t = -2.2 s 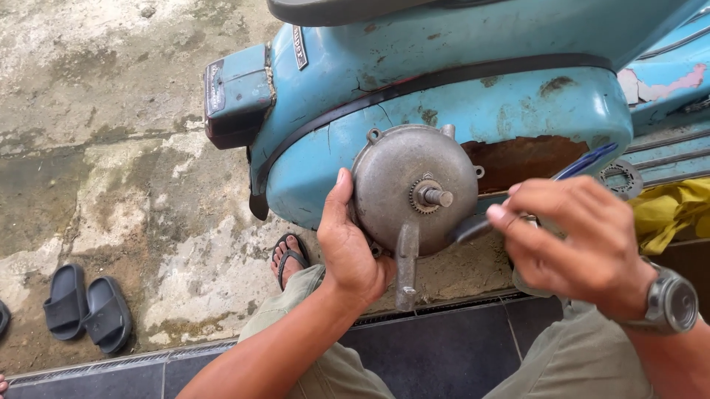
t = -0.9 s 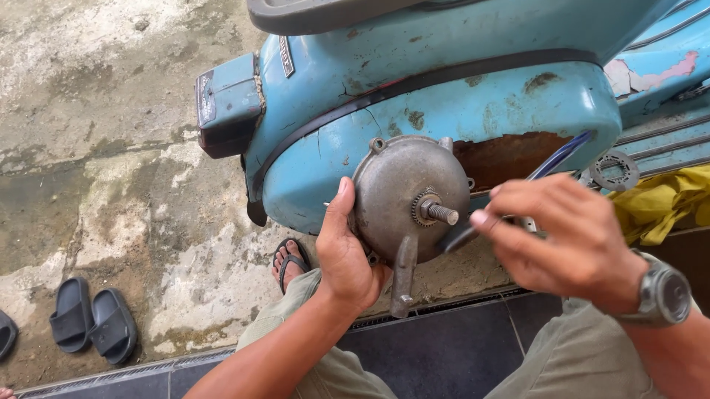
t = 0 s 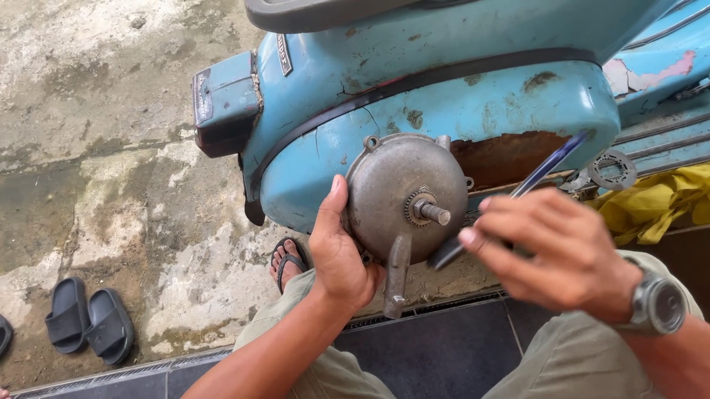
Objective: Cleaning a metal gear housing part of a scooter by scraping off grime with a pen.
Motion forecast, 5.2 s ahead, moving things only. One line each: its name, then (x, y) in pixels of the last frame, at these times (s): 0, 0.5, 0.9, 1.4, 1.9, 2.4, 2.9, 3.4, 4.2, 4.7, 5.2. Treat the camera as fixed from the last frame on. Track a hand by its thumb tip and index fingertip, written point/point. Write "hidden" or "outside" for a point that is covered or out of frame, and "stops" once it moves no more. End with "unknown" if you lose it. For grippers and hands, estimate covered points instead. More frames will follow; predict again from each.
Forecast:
round gray metal gear housing: (405, 202) (412, 206) (410, 209) (411, 212) (412, 211) (412, 213) (412, 215) (415, 215) (425, 231) (423, 236) (415, 222)
blue-handled pen-like brush: (508, 201) (525, 189) (505, 205) (539, 175) (520, 187) (526, 184) (541, 171) (543, 165) (523, 176) (499, 195) (512, 183)
left hand: (334, 179)/(383, 165) (342, 184)/(387, 174) (341, 185)/(384, 175) (344, 185)/(385, 176) (347, 185)/(388, 174) (347, 185)/(390, 176) (349, 188)/(390, 179) (356, 194)/(401, 186) (369, 184)/(412, 191) (371, 186)/(405, 197) (346, 182)/(402, 183)
right hand: (490, 252)/(467, 237) (499, 228)/(485, 219) (489, 255)/(467, 240) (512, 211)/(494, 202) (502, 232)/(476, 222) (506, 227)/(482, 215) (513, 197)/(500, 193) (521, 182)/(506, 184) (521, 215)/(489, 206) (492, 243)/(470, 234) (513, 218)/(484, 209)

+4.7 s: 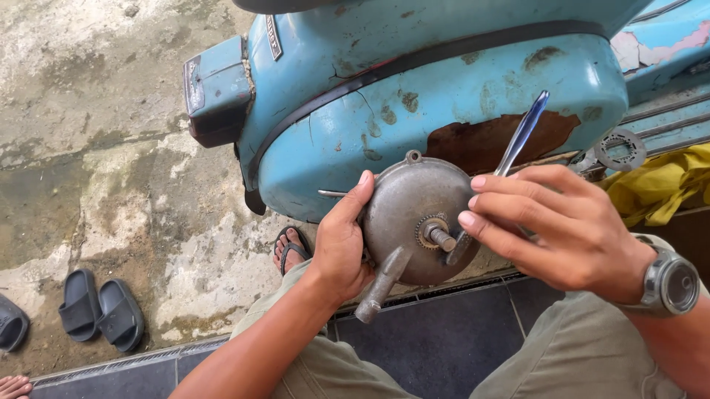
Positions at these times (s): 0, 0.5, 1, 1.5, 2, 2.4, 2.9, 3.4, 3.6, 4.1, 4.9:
round gray metal gear housing: (420, 223) (411, 209) (401, 193) (402, 193) (407, 184) (395, 175) (393, 181) (401, 185) (396, 186) stops
blue-handled pen-like brush: (497, 180) (511, 166) (507, 172) (494, 191) (502, 174) (486, 184) (497, 179) (501, 159) (490, 171) (477, 183) (511, 155)
left hand: (365, 172)/(402, 183) (339, 168)/(398, 169) (340, 182)/(379, 159) (392, 204)/(400, 171) (384, 196)/(400, 181) (377, 200)/(388, 173) (347, 187)/(402, 159) (324, 169)/(385, 147) (322, 171)/(384, 151) (320, 171)/(382, 146) (325, 174)/(371, 151)
right hand: (489, 229)/(466, 220) (511, 203)/(482, 194) (500, 190)/(477, 186) (489, 215)/(472, 208) (502, 193)/(485, 184) (492, 212)/(462, 202) (504, 184)/(470, 178) (518, 169)/(476, 163) (503, 181)/(472, 169) (487, 204)/(461, 194) (511, 158)/(487, 155)

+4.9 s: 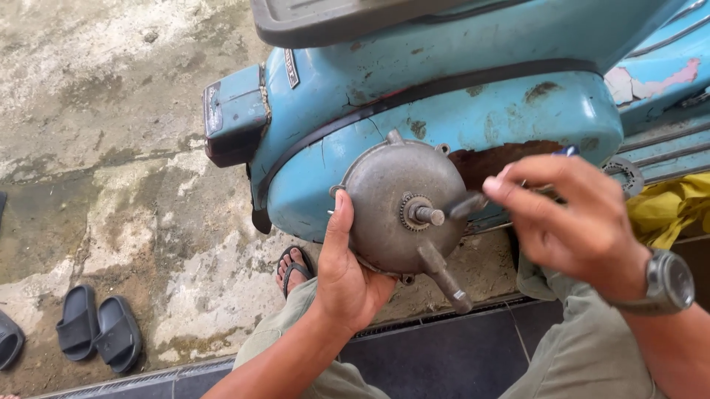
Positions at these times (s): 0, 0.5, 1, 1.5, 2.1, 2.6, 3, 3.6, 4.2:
blue-handled pen-like brush: (514, 182) (506, 189) (487, 210) (515, 181) (519, 174) (487, 206) (505, 183) (496, 197) (506, 189)
left hand: (339, 196)/(380, 175) (344, 194)/(391, 176) (350, 194)/(398, 175) (344, 194)/(391, 175) (343, 193)/(396, 175) (341, 196)/(395, 175) (349, 193)/(408, 170) (351, 194)/(399, 176) (346, 192)/(395, 176)
right hand: (513, 185)/(492, 182) (506, 194)/(482, 193) (494, 213)/(465, 213) (514, 190)/(491, 186) (515, 186)/(493, 186) (493, 218)/(470, 216) (509, 189)/(484, 191) (505, 203)/(483, 202) (511, 201)/(491, 198)

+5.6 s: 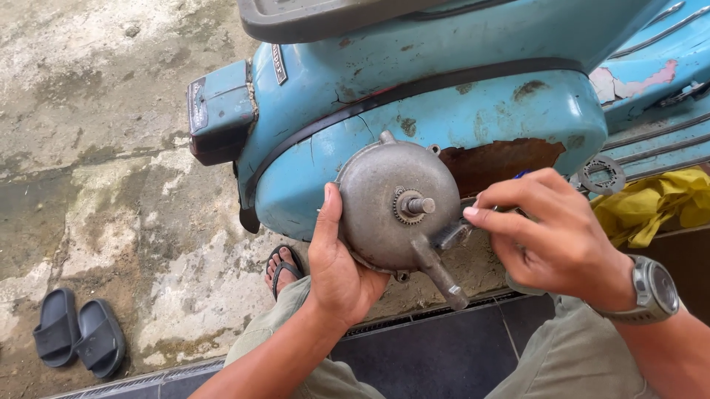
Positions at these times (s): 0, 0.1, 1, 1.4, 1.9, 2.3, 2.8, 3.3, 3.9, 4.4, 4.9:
blue-handled pen-like brush: (483, 208) (496, 186) (509, 193) (506, 198) (503, 202) (518, 193) (510, 203) (500, 213) (501, 212) (517, 189) (497, 208)
left hand: (327, 188)/(371, 169) (324, 187)/(371, 170) (318, 190)/(370, 173) (313, 190)/(366, 175) (315, 189)/(365, 174) (312, 190)/(361, 173) (317, 189)/(365, 176) (318, 190)/(365, 177) (315, 191)/(359, 179) stops
right hand: (493, 218)/(473, 218) (502, 195)/(486, 194) (508, 204)/(490, 205) (507, 206)/(489, 208) (504, 220)/(482, 219) (519, 199)/(495, 202) (508, 212)/(488, 213) (502, 222)/(479, 222) (500, 220)/(480, 221) (516, 197)/(502, 198) (502, 220)/(482, 221)

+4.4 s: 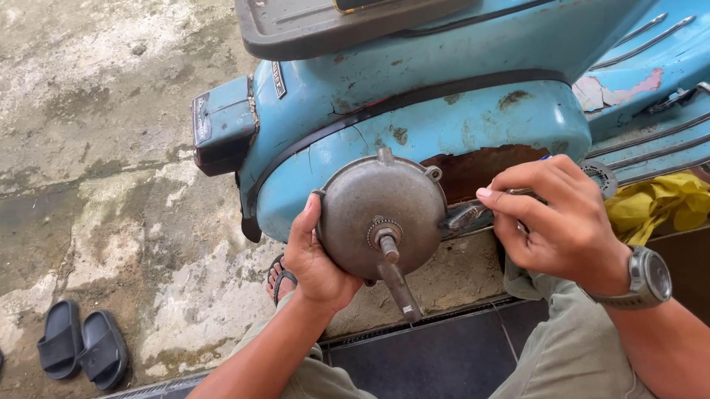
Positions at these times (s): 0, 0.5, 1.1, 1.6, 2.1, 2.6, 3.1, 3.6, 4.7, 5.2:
round gray metal gear housing: (383, 221) (384, 222) (387, 223) (389, 224) (391, 225) (393, 224) (395, 227) (398, 227) (410, 234) (414, 242)
blue-handled pen-like brush: (499, 191) (481, 208) (484, 208) (498, 194) (510, 176) (490, 198) (492, 197) (497, 188) (502, 177) (498, 185)
left hand: (310, 198)/(353, 183) (311, 201)/(354, 186) (312, 202)/(352, 186) (320, 199)/(358, 186) (325, 200)/(366, 188) (326, 202)/(366, 186) (329, 204)/(368, 188) (339, 206)/(377, 190) (363, 204)/(400, 202) (376, 219)/(414, 227)
right hand: (499, 198)/(485, 199) (487, 220)/(467, 220) (490, 221)/(470, 224) (499, 211)/(479, 211) (505, 189)/(490, 196) (489, 218)/(472, 220) (489, 220)/(472, 219) (489, 212)/(473, 211) (498, 193)/(480, 190) (499, 199)/(481, 202)

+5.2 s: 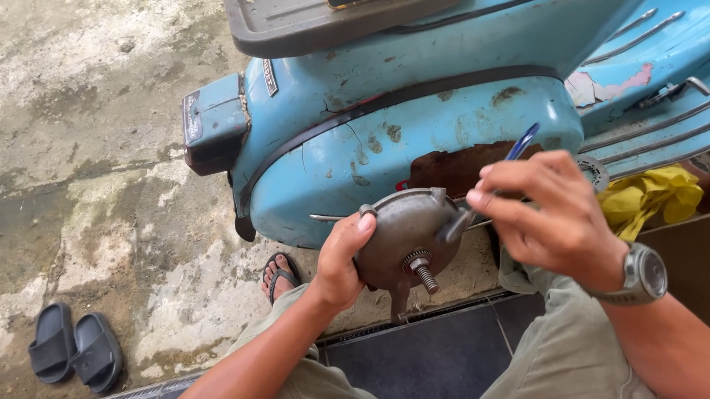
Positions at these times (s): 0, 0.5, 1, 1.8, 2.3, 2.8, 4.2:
round gray metal gear housing: (408, 241) (420, 256) (420, 256) (420, 254) (423, 254) (421, 254) (417, 252)
blue-handled pen-like brush: (491, 183) (523, 184) (503, 194) (480, 205) (480, 214) (485, 204) (510, 195)
left hand: (370, 218)/(408, 226) (429, 286)/(427, 253) (437, 284)/(424, 255) (439, 281)/(424, 255) (441, 285)/(428, 253) (439, 278)/(426, 257) (419, 279)/(423, 245)
right hand: (492, 196)/(475, 200) (510, 187)/(490, 185) (495, 197)/(476, 200) (483, 216)/(469, 214) (490, 231)/(471, 230) (487, 212)/(472, 213) (497, 199)/(479, 197)

